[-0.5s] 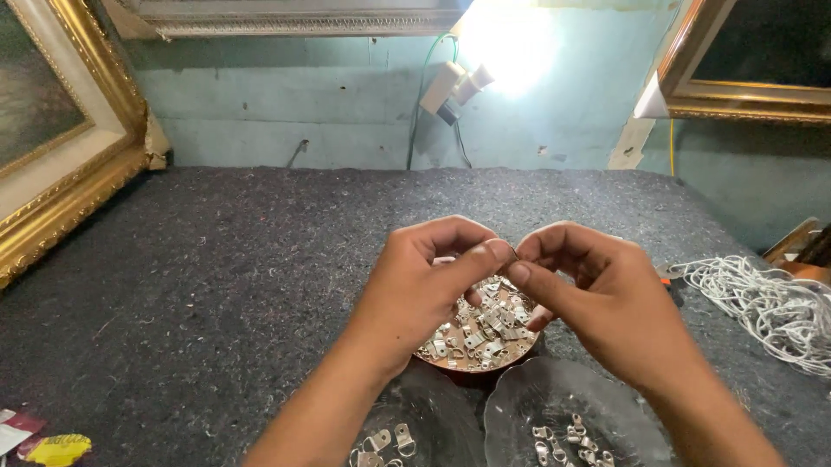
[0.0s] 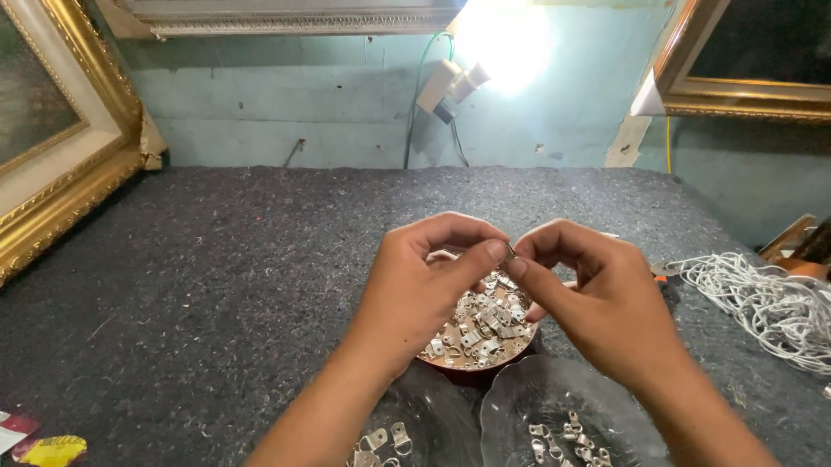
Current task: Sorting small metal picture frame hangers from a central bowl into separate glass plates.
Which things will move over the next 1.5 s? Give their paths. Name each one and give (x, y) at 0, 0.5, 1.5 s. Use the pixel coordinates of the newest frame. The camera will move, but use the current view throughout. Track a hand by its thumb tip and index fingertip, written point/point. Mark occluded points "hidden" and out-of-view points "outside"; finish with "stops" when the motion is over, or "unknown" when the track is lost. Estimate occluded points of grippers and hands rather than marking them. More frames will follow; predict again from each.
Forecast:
small metal picture frame hanger: (510, 254) (524, 263) (525, 263)
left hand: (504, 247)/(507, 246) (517, 260)/(514, 260) (513, 256)/(515, 265)
right hand: (508, 260)/(508, 272) (527, 272)/(537, 290) (522, 271)/(531, 300)

